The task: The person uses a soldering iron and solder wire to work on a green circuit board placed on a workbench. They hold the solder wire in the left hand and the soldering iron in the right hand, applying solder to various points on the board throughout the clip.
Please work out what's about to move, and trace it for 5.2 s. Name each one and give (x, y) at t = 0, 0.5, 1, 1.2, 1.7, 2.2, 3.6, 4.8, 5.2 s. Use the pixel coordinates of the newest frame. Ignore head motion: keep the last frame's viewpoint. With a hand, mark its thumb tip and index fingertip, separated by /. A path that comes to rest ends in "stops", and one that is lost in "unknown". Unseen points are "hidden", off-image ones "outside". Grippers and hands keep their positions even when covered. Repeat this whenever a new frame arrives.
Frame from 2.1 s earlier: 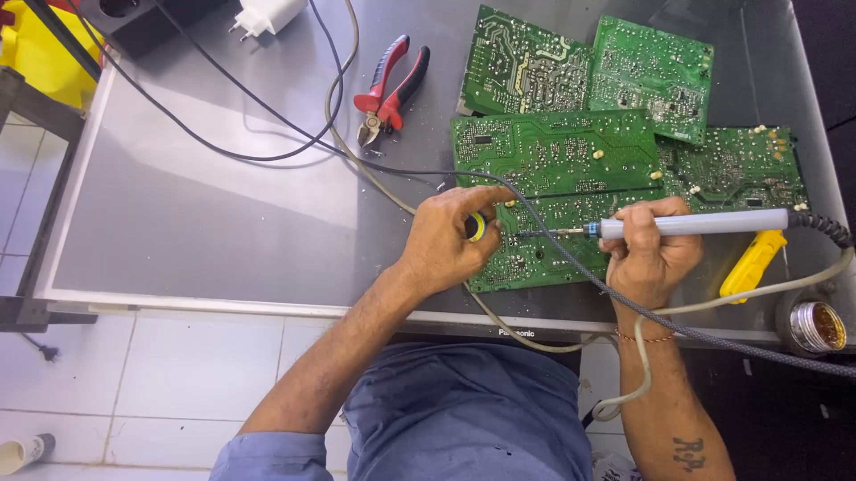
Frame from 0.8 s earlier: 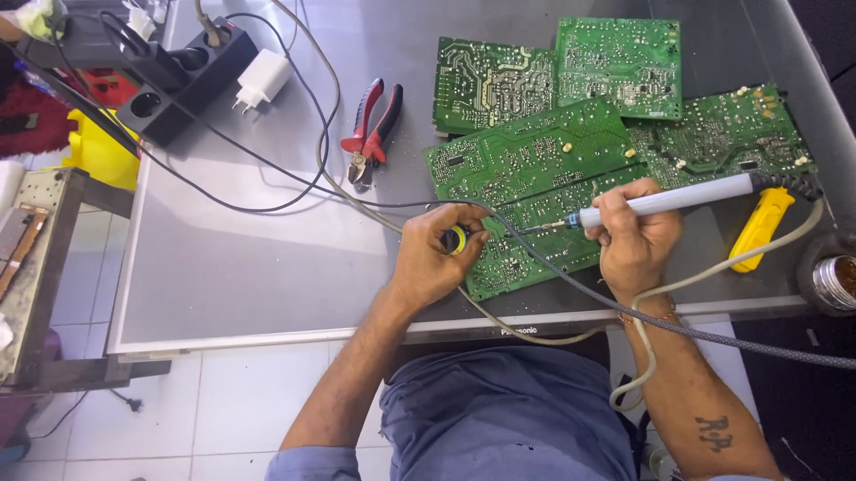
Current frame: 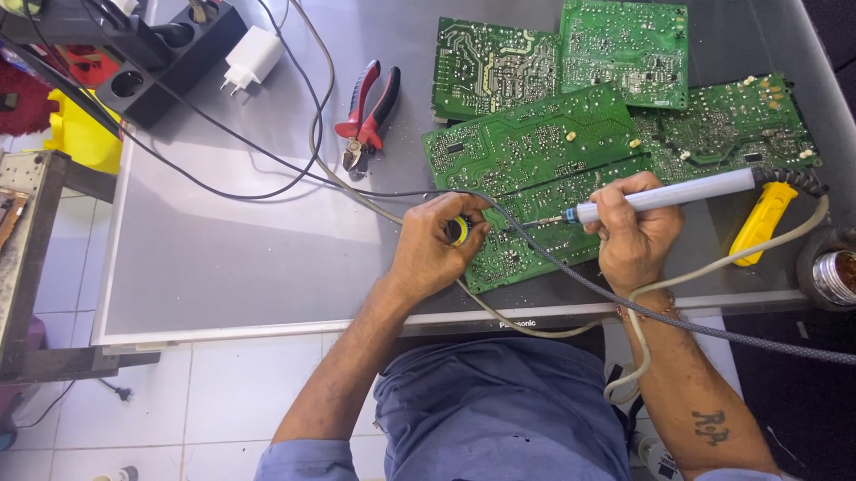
grey soldering iron: (653, 199) (651, 198) (652, 198) (652, 198) (652, 197) (662, 195) (677, 92) (664, 102) (656, 104)
yellow and blue spool of solder wire: (456, 230) (455, 230) (456, 231) (455, 231) (455, 231) (453, 227) (443, 158) (452, 165) (467, 166)
left hand: (489, 226)/(490, 211) (487, 224)/(490, 209) (486, 225)/(491, 212) (487, 226)/(490, 210) (487, 226)/(490, 210) (487, 224)/(487, 208) (487, 142)/(415, 65) (485, 162)/(455, 83) (498, 164)/(478, 87)
right hand: (607, 188)/(599, 202) (605, 189)/(596, 203) (604, 190)/(598, 204) (605, 190)/(599, 205) (608, 189)/(598, 203) (617, 188)/(608, 197) (636, 84)/(630, 102) (616, 97)/(608, 112) (607, 98)/(601, 115)

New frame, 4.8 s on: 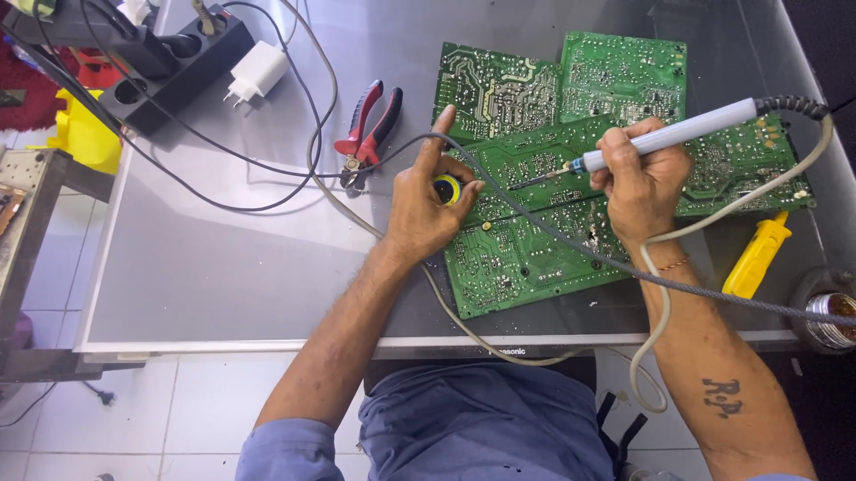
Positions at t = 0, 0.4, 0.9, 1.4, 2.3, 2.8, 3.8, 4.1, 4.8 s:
grey soldering iron: (657, 139) (648, 140) (644, 140) (645, 139) (646, 139) (646, 139) (672, 126) (677, 126) (704, 113)
yellow and blue spool of solder wire: (445, 190) (460, 191) (461, 190) (463, 191) (465, 192) (463, 191) (427, 172) (412, 167) (439, 159)
left hand: (479, 188)/(451, 110) (491, 191)/(474, 116) (490, 189)/(478, 119) (492, 187)/(491, 142) (487, 189)/(490, 176) (485, 189)/(485, 182) (462, 155)/(440, 118) (445, 150)/(440, 152) (468, 162)/(468, 135)
right hand: (609, 131)/(602, 145) (600, 132)/(595, 148) (598, 133)/(593, 150) (600, 132)/(594, 149) (602, 132)/(596, 149) (599, 131)/(595, 147) (638, 114)/(633, 131) (646, 110)/(635, 130) (690, 92)/(660, 103)

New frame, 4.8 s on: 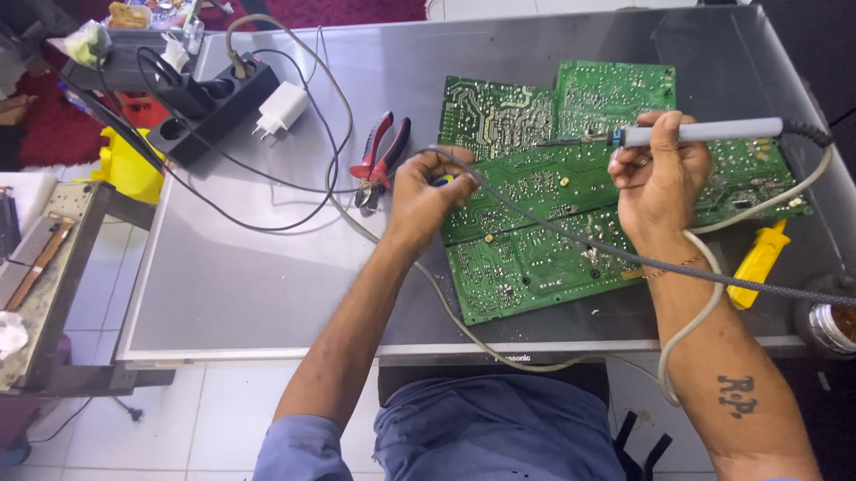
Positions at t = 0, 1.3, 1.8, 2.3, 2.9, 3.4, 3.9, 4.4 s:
grey soldering iron: (685, 132) (665, 139) (672, 141) (682, 136) (644, 149) (639, 145) (632, 157) (606, 140)
yellow and blue spool of solder wire: (444, 180) (536, 177) (531, 213) (502, 216) (460, 205) (380, 179) (390, 204) (383, 205)
left hand: (470, 182)/(470, 158) (575, 157)/(557, 159) (568, 185)/(558, 186) (523, 196)/(506, 200) (499, 198)/(499, 188) (422, 162)/(415, 168) (432, 203)/(420, 211) (420, 207)/(407, 214)
right hand: (669, 114)/(644, 124) (588, 162)/(621, 122) (597, 152)/(632, 116) (606, 149)/(639, 115) (575, 165)/(606, 132) (634, 137)/(613, 132) (599, 152)/(594, 163) (563, 141)/(563, 150)

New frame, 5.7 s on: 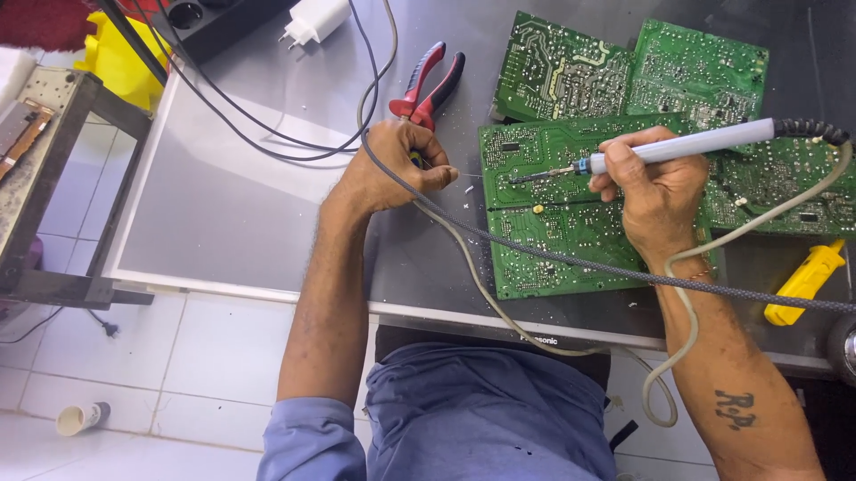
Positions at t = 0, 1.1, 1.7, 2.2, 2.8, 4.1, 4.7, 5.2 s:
grey soldering iron: (665, 150) (662, 151) (674, 147) (686, 142) (792, 191) (778, 272) (788, 275) (800, 290)
yellow and blue spool of solder wire: (420, 160) (419, 160) (414, 152) (419, 152) (455, 171) (474, 204) (499, 248) (492, 260)
left hand: (453, 177)/(442, 182) (455, 177)/(443, 184) (450, 164)/(436, 168) (455, 160)/(443, 166) (494, 186)/(480, 188) (521, 209)/(504, 217) (545, 247)/(527, 256) (537, 244)/(522, 257)
right hand: (613, 144)/(605, 149) (610, 145)/(605, 151) (626, 139)/(618, 145) (638, 131)/(630, 139) (737, 173)/(725, 180) (720, 250)/(713, 249) (740, 251)/(727, 249) (762, 262)/(744, 261)

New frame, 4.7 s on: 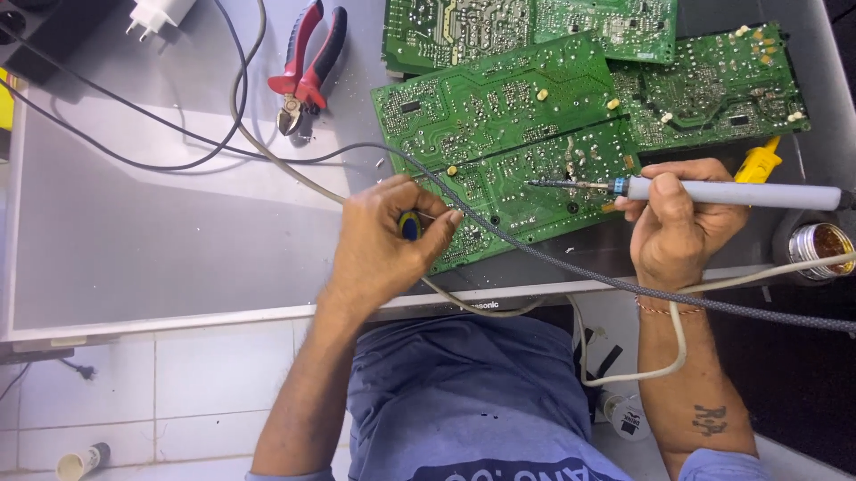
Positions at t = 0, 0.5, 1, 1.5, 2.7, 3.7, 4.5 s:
grey soldering iron: (712, 192) (726, 205) (715, 200) (705, 197) (697, 174) (707, 176) (729, 185)
yellow and blue spool of solder wire: (411, 226) (401, 242) (404, 251) stops
left hand: (459, 215)/(442, 228) (444, 214)/(433, 232) (447, 225)/(435, 240) stops
right hand: (662, 176)/(652, 176) (685, 184)/(670, 184) (670, 178)/(661, 178) (657, 175)/(649, 173) (643, 156)/(640, 156) (658, 154)/(648, 152) (681, 161)/(673, 160)

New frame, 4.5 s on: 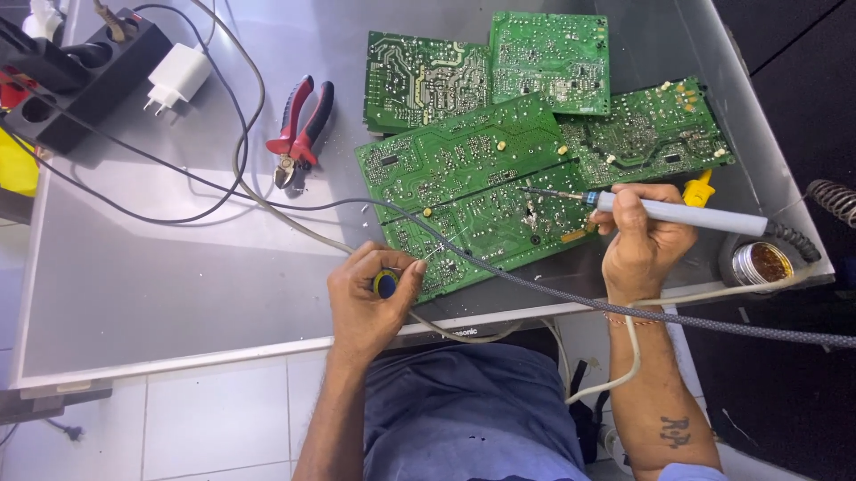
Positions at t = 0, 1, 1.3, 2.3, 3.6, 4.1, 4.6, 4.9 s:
grey soldering iron: (665, 211) (709, 276) (706, 280) (695, 280) (703, 278) (703, 279) (704, 279) (713, 280)
right hand: (623, 193)/(617, 192) (670, 253)/(667, 254) (670, 257)/(667, 257) (657, 260)/(654, 259) (667, 256)/(662, 258) (667, 259)/(662, 260) (667, 258)/(663, 258) (677, 259)/(674, 260)

